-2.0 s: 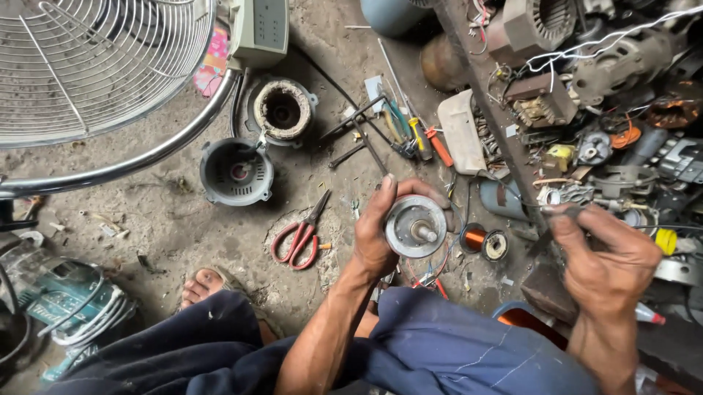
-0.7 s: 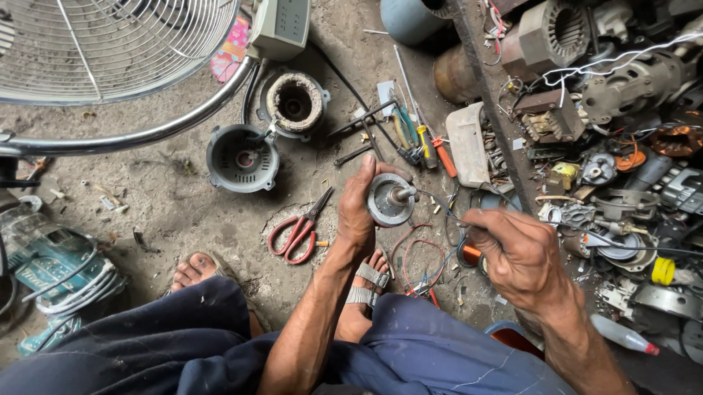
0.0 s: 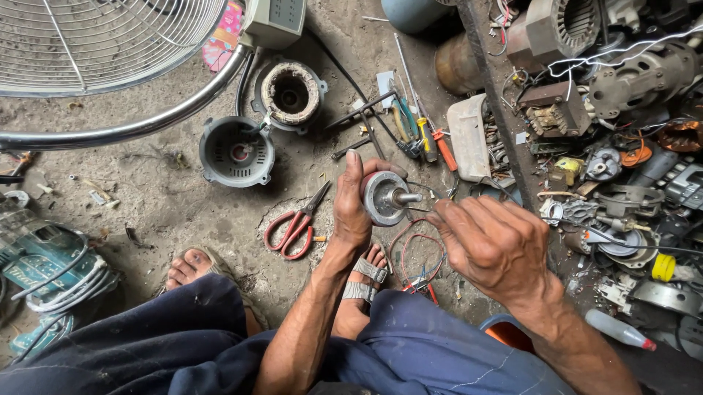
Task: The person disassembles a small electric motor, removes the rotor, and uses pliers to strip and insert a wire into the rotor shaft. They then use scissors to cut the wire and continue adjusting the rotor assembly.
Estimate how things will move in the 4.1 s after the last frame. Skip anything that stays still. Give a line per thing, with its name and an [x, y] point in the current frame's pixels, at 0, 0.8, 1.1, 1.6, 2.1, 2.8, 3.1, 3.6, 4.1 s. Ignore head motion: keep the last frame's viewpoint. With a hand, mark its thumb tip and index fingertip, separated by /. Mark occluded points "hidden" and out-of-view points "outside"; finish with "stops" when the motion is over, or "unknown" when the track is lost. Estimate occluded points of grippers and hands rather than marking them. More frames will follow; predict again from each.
motor rotor with red band: [388, 199] [385, 203] [391, 206] [385, 206] [386, 208] [384, 210] [385, 210] [383, 208] [384, 218]
thin dark metal blade: [423, 210] [419, 213] [415, 217] [446, 216] [420, 214] [414, 213] [416, 213] [417, 215] [414, 219]
left hand: [352, 155]/[404, 174] [355, 157]/[400, 185] [355, 157]/[408, 188] [347, 162]/[411, 183] [344, 162]/[408, 184] [345, 164]/[407, 190] [348, 165]/[407, 191] [348, 164]/[403, 187] [360, 171]/[402, 204]
right hand: [435, 212]/[442, 213] [427, 209]/[425, 216] [418, 216]/[415, 228] [453, 217]/[443, 223] [429, 211]/[434, 211] [420, 213]/[429, 211] [423, 213]/[434, 211] [424, 214]/[430, 209] [431, 214]/[427, 223]

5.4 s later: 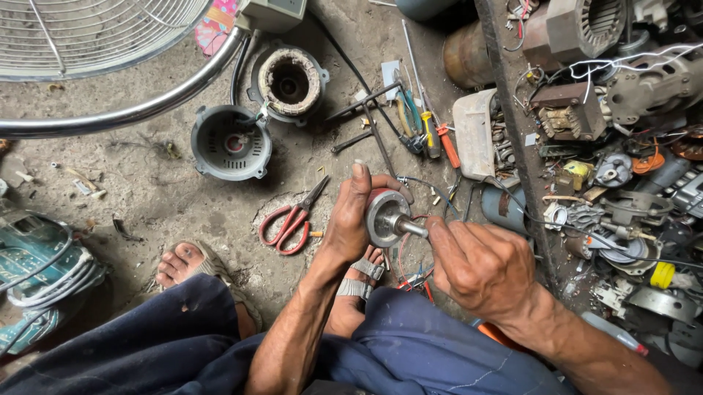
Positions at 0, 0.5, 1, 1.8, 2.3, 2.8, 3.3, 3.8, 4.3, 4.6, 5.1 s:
motor rotor with red band: [388, 218] [388, 202] [410, 186] [469, 219] [498, 230] [486, 261] [452, 289] [445, 298] [439, 252] [447, 259] [449, 264]
thin dark metal blade: [422, 218] [430, 198] [478, 201] [611, 230] [601, 248] [588, 269] [573, 296] [531, 297] [558, 263] [544, 265] [540, 265]
left hand: [356, 166]/[408, 201] [346, 157]/[405, 178] [410, 194]/[417, 155] [441, 175]/[481, 194] [517, 220]/[496, 210] [493, 249]/[495, 226] [426, 204]/[451, 256] [446, 199]/[448, 267] [428, 225]/[458, 210] [459, 281]/[464, 205] [477, 298]/[472, 217]
right hand: [441, 240]/[433, 221] [448, 199]/[441, 195] [482, 205]/[476, 197] [566, 226]/[571, 200] [577, 239]/[567, 228] [611, 226]/[586, 225] [519, 321]/[517, 302] [497, 324]/[485, 295] [590, 252]/[513, 243] [516, 258]/[486, 272] [508, 261]/[480, 286]

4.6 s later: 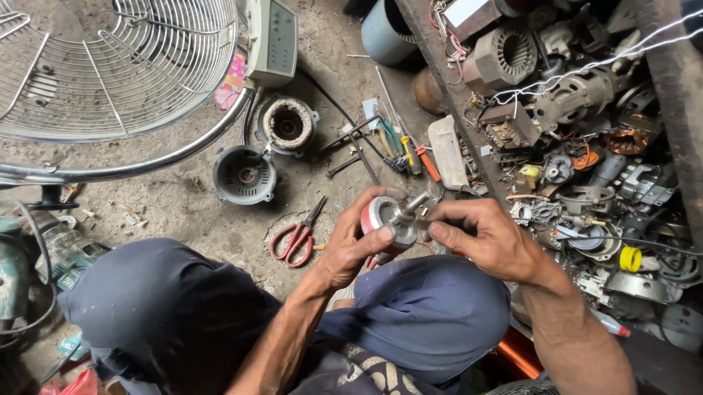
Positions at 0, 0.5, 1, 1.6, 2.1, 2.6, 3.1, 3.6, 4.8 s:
motor rotor with red band: [390, 224] [391, 226] [391, 217] [388, 214] [385, 214] [387, 217] [386, 225] [379, 230] [379, 260]
thin dark metal blade: [456, 225] [453, 225] [441, 210] [437, 206] hidden hidden hidden hidden [417, 256]
left hand: [392, 230]/[402, 192] [405, 241]/[406, 198] [407, 228]/[401, 193] [408, 228]/[396, 188] [406, 226]/[393, 188] [394, 222]/[394, 194] [376, 206]/[395, 198] [370, 200]/[394, 207] [382, 213]/[385, 240]
right hand: [435, 221]/[424, 237] [430, 223]/[420, 246] [416, 204]/[416, 225] [413, 204]/[414, 228] [409, 202]/[417, 226] [407, 204]/[417, 231] [403, 204]/[412, 228] [401, 212]/[401, 231] [412, 259]/[411, 243]

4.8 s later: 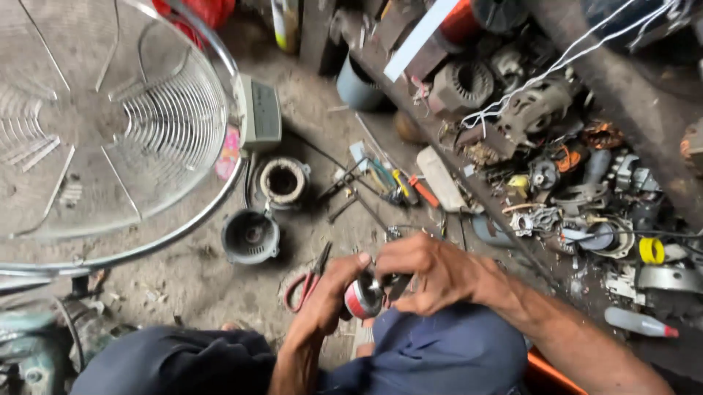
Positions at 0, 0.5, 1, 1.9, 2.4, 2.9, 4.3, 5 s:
motor rotor with red band: [365, 296] [378, 280] [384, 241] [329, 233] [336, 240] [372, 199] [320, 234] [328, 250]
thin dark metal blade: [398, 287] [413, 281] [441, 234] [486, 171] [374, 248] [418, 186] [399, 207] [347, 254]
left hand: [362, 250]/[371, 275] [385, 252]/[379, 270] [381, 204]/[384, 233] [299, 202]/[337, 221] [296, 197]/[348, 210] [344, 206]/[357, 210] [287, 211]/[323, 211] [279, 224]/[343, 224]
right hand: [393, 291]/[389, 276] [404, 276]/[404, 269] [417, 244]/[402, 229] [447, 176]/[447, 162] [372, 229]/[366, 225] [406, 178]/[415, 193] [380, 215]/[375, 212] [356, 254]/[348, 246]

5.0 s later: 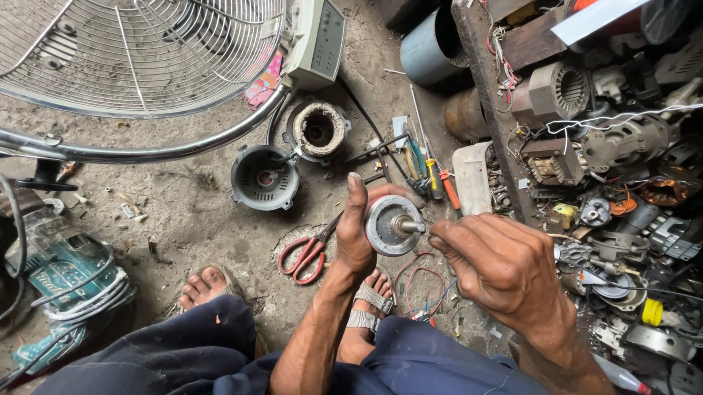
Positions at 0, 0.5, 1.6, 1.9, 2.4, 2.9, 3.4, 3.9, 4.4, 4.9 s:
motor rotor with red band: [394, 225] [395, 227] [381, 218] [383, 223] [384, 225] [376, 218] [394, 228] [423, 243] [415, 233] [431, 296]
thin dark metal blade: [432, 237] [431, 234] [422, 232] [418, 234] [423, 235] [410, 226] [443, 217] [490, 257] [461, 237] [489, 267]
left hand: [347, 179]/[415, 200] [353, 183]/[415, 207] [342, 170]/[400, 201] [344, 175]/[403, 202] [348, 178]/[408, 209] [342, 175]/[388, 199] [348, 186]/[411, 211] [378, 214]/[434, 212] [376, 207]/[425, 202] [440, 354]/[430, 247]
right hand: [444, 240]/[437, 228] [442, 241]/[445, 229] [434, 231]/[424, 233] [428, 233]/[429, 234] [426, 232]/[427, 244] [421, 239]/[423, 231] [464, 230]/[463, 217] [462, 278]/[465, 240] [444, 251]/[443, 227] [471, 280]/[451, 264]

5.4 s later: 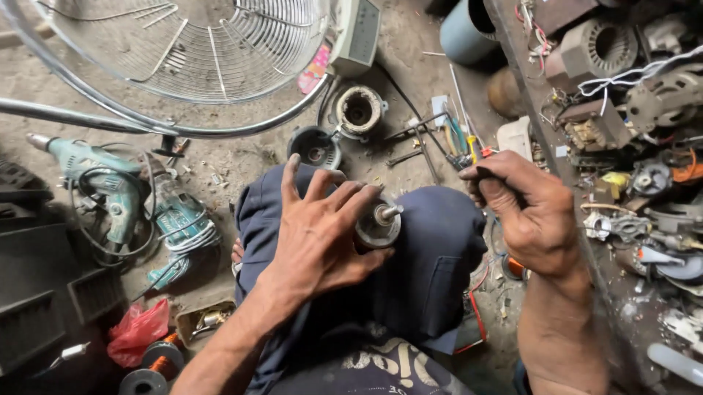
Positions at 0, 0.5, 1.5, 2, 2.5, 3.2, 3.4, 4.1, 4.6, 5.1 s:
motor rotor with red band: [379, 223] [392, 219] [382, 204] stops
thin dark metal blade: [489, 176] [571, 180] [335, 166] [354, 180] [402, 194] [358, 144] [387, 157] [427, 174] [437, 174] [447, 166]
teal-handled cutting pliers: [456, 138] [456, 138] [460, 137] [460, 121] [459, 190] [523, 147] [522, 154] [518, 164] [514, 159] [556, 173]
left hand: [383, 261]/[377, 191] [394, 252]/[397, 195] [327, 168]/[339, 167] [331, 203]/[345, 171] [375, 212]/[390, 196] [355, 164]/[368, 155] [396, 176]/[398, 163] [415, 176]/[429, 175] [420, 182]/[432, 178] [428, 184]/[440, 171]
right hand: [481, 187]/[466, 182] [581, 165]/[624, 132] [460, 151]/[465, 138] [461, 129]/[463, 138] [423, 202]/[436, 174] [509, 151]/[500, 132] [509, 158]/[498, 139] [506, 163]/[495, 147] [499, 162]/[487, 150] [511, 175]/[536, 158]

